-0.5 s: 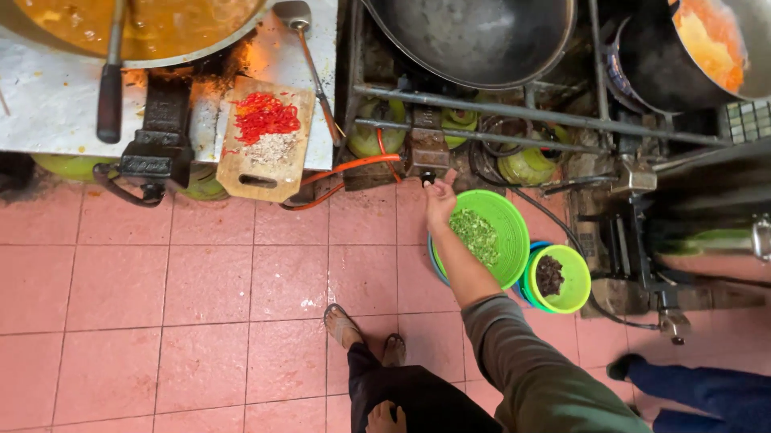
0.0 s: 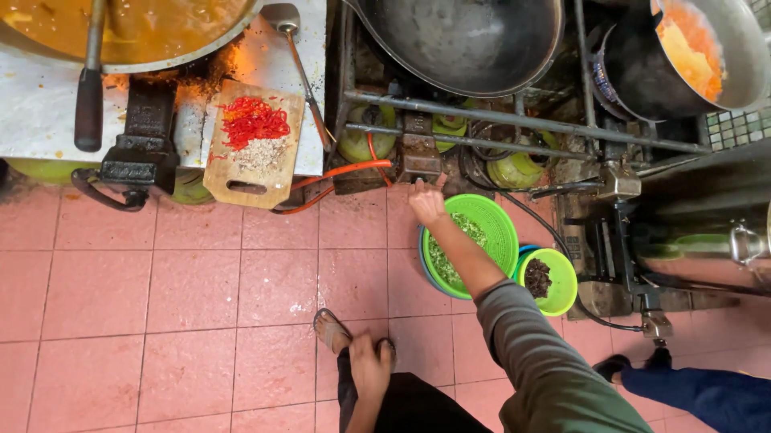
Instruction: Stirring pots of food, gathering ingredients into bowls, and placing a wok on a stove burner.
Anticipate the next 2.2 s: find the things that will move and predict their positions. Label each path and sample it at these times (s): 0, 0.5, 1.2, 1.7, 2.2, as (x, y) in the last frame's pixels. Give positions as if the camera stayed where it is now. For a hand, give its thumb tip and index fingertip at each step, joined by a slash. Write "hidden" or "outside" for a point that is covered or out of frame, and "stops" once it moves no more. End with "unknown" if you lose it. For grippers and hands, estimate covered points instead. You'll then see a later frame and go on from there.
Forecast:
black gas burner knob: (420, 182) (419, 176) (407, 195) (401, 192) (404, 185)
left hand: (386, 344)/(373, 329) (445, 278)/(454, 245) (374, 291)/(368, 258) (367, 325)/(366, 294) (342, 321)/(339, 290)
right hand: (417, 193)/(418, 191) (414, 188)/(416, 185) (404, 206)/(410, 203) (395, 211)/(398, 208) (395, 204)/(400, 197)

